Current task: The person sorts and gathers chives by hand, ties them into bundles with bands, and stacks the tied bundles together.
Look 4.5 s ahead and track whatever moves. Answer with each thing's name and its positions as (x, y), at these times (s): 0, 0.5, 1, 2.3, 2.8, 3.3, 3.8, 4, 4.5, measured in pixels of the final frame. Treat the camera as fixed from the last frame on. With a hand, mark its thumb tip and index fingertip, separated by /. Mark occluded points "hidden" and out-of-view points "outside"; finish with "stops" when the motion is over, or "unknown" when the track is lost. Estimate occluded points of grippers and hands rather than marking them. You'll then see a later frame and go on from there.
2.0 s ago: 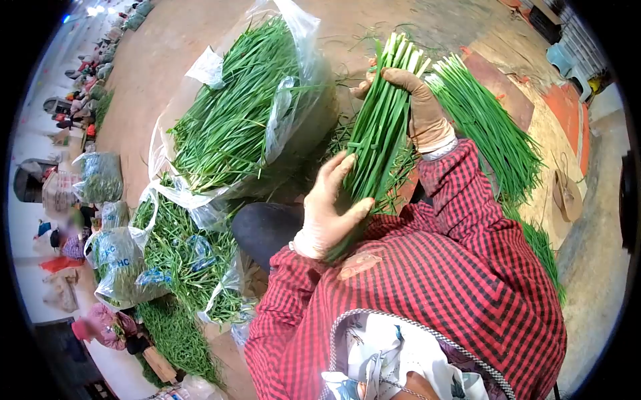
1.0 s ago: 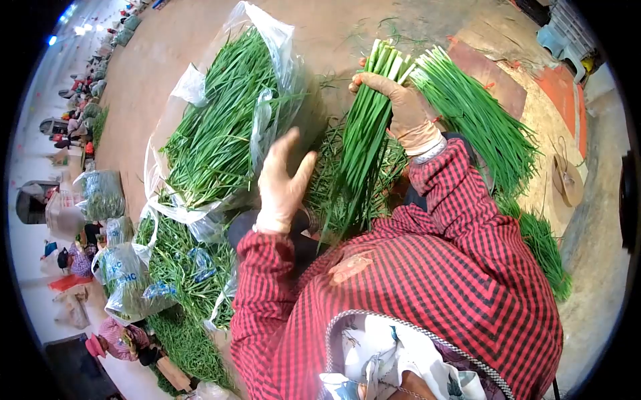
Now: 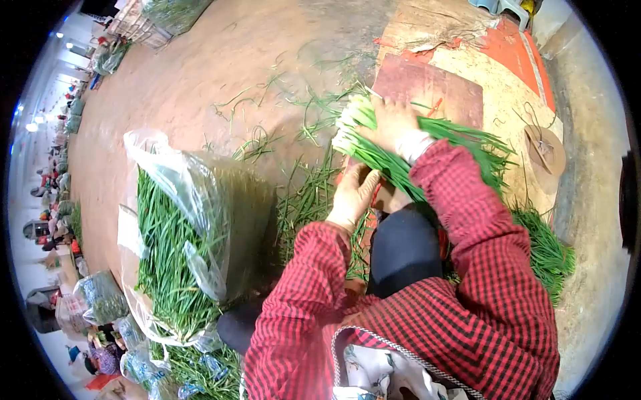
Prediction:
small bunch of trimmed chives: (401, 158) (403, 140) (383, 139) (414, 124) (542, 91) (468, 95) (460, 101) stops
red tie band: (436, 106) (436, 106) (436, 106) (436, 106) (436, 106) (436, 106) (418, 98) (404, 94) (401, 92)
left hand: (376, 173)/(366, 165) (369, 159)/(365, 162) (356, 124)/(349, 106) (364, 68)/(370, 63) (409, 118)/(404, 111) (409, 123)/(404, 114) (379, 121)/(382, 107) (355, 184)/(352, 177) (374, 195)/(369, 190)
right hand: (362, 131)/(380, 97) (390, 125)/(392, 104) (370, 131)/(362, 98) (394, 109)/(393, 86) (525, 68)/(527, 46) (425, 71)/(437, 55) (409, 104)/(419, 100) (407, 101)/(407, 97) (401, 101)/(403, 103)

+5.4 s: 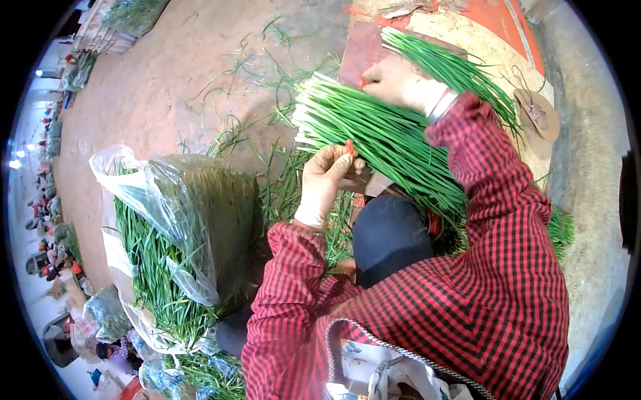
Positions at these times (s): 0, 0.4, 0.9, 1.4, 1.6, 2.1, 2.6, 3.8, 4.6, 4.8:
large bundle of chives: (381, 138) (396, 155) (396, 151) (386, 153) (386, 160) (400, 135) (404, 134) (383, 101) (409, 123) (413, 124)
red tie band: (351, 148) (353, 159) (356, 152) (341, 147) (344, 148) (353, 149) hidden hidden (346, 157) (361, 164)
left hand: (349, 154)/(353, 156) (354, 163)/(358, 164) (356, 159)/(357, 162) (349, 153)/(355, 159) (348, 159)/(346, 147) (344, 150)/(322, 120) (372, 179)/(353, 116) (373, 159)/(353, 111) (355, 185)/(323, 148) (365, 182)/(335, 117)
right hand: (365, 88)/(367, 86) (358, 146)/(348, 135) (358, 146)/(348, 136) (351, 140)/(348, 135) (357, 146)/(355, 140) (381, 127)/(375, 130) (362, 151)/(363, 150) (366, 163)/(366, 142) (359, 162)/(354, 164) (377, 172)/(375, 181)

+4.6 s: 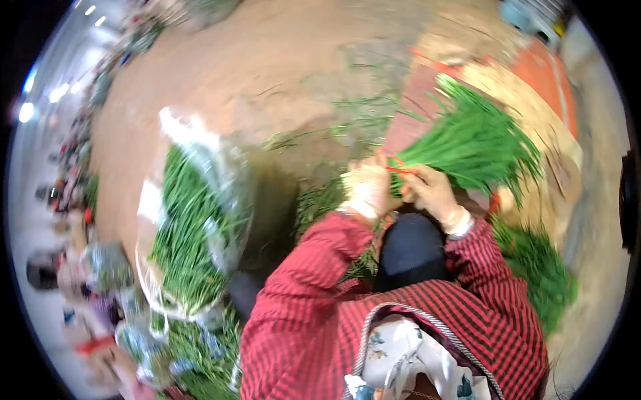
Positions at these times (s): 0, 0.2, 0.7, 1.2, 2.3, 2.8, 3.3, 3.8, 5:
large bundle of chives: (451, 155) (449, 159) (434, 155) (392, 242) (491, 395) (473, 371) (507, 329) stops
red tie band: (399, 168) (404, 180) (405, 173) (406, 293) outside (494, 383) (494, 382) (494, 382) hidden
left hand: (398, 197)/(379, 160) (407, 196)/(394, 137) (395, 198)/(397, 160) (426, 283)/(469, 269) (372, 238)/(374, 230) (361, 272)/(361, 270) (359, 270)/(360, 270) (354, 263)/(354, 252) (335, 271)/(332, 261)
right hand: (408, 175)/(403, 177) (419, 188)/(416, 196) (419, 185)/(416, 181) (436, 315)/(466, 233) outside (487, 389)/(485, 394) (476, 380)/(481, 383) (516, 311)/(516, 309) (479, 232)/(479, 229)

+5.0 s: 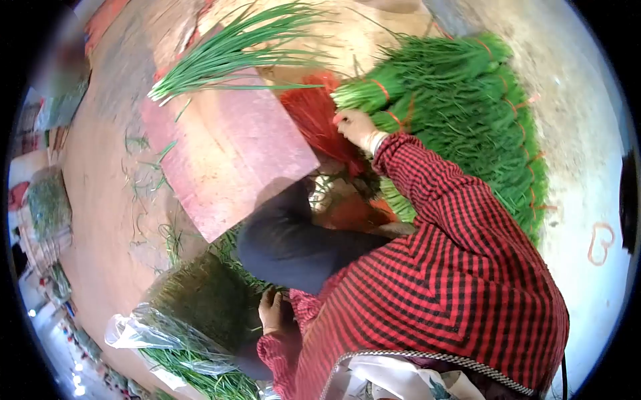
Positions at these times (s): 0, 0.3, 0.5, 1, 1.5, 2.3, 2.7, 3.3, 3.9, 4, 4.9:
small bunch of trimmed chives: (220, 55) (220, 55) (220, 55) (220, 55) (220, 55) (220, 55) (203, 55) (206, 154) (171, 203) stops
red tie band: hidden hidden hidden (334, 145) (334, 151) (190, 151) (188, 142) (204, 175) hidden hidden hidden
left hand: (279, 293)/(272, 286) (251, 282)/(244, 272) (217, 256)/(209, 242) (330, 172)/(325, 172) (354, 171)/(355, 179) (202, 187)/(190, 175) (203, 198)/(188, 186) (216, 227)/(211, 214) outside outside (274, 395)/(273, 395)
right hand: (339, 127)/(336, 123) (316, 123)/(318, 118) (321, 122)/(320, 123) (344, 171)/(342, 167) (324, 182)/(326, 154) (273, 93)/(270, 76) (195, 75)/(186, 50) (198, 175)/(182, 147) (228, 399)/outside (245, 399)/outside (246, 388)/(235, 397)

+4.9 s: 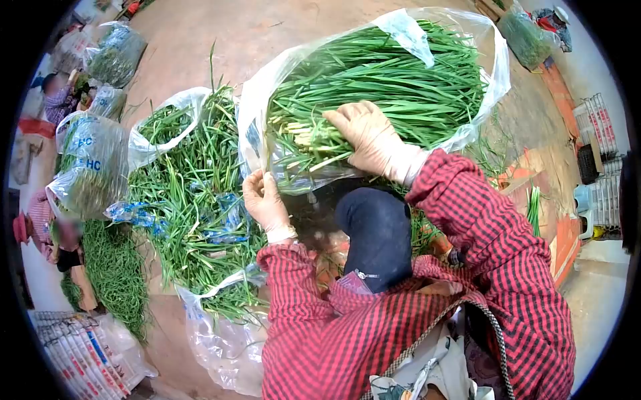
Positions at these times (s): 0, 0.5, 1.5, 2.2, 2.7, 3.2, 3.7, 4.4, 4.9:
thick bunch of untrimmed chives: (346, 135) (335, 95) (414, 49) (350, 83) (462, 63) (577, 170) (510, 229) (460, 229) (462, 213)
left hand: (269, 174)/(263, 171) (268, 131)/(276, 119) (269, 93)/(281, 83) (278, 60)/(313, 34) (361, 68)/(359, 52) (439, 86)/(401, 41) (518, 207)/(525, 207) (466, 217)/(475, 222) (448, 222)/(460, 238)
right hand: (351, 151)/(329, 114) (343, 109)/(327, 73) (411, 61)/(404, 53) (357, 101)/(348, 53) (473, 66)/(465, 51) (622, 181)/(614, 158) (506, 265)/(534, 212) (455, 220)/(458, 217) (475, 224)/(478, 217)

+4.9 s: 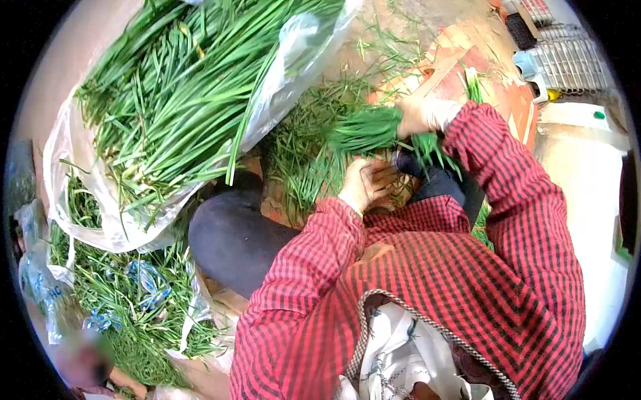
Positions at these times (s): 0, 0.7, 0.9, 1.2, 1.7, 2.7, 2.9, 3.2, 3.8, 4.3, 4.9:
thick bunch of untrimmed chives: (381, 130) (378, 161) (392, 174) (415, 176) (353, 248) (340, 243) (310, 248) (305, 237) (309, 243) (307, 254) (314, 249)
left hand: (365, 152)/(389, 161) (386, 151)/(398, 153) (407, 174)/(412, 173) (416, 242)/(415, 220) (360, 326)/(357, 295) (346, 324)/(341, 287) (337, 322)/(326, 289) (335, 316)/(320, 285) (337, 323)/(323, 288) (331, 331)/(320, 296) (340, 328)/(328, 294)
right hand: (401, 141)/(402, 130) (389, 197)/(398, 167) (415, 192)/(410, 171) (455, 136)/(430, 122) (405, 101)/(395, 99) (425, 90)/(407, 86) (413, 137)/(409, 109) (385, 175)/(377, 158) (385, 192)/(376, 170) (407, 122)/(408, 111) (390, 188)/(385, 171)

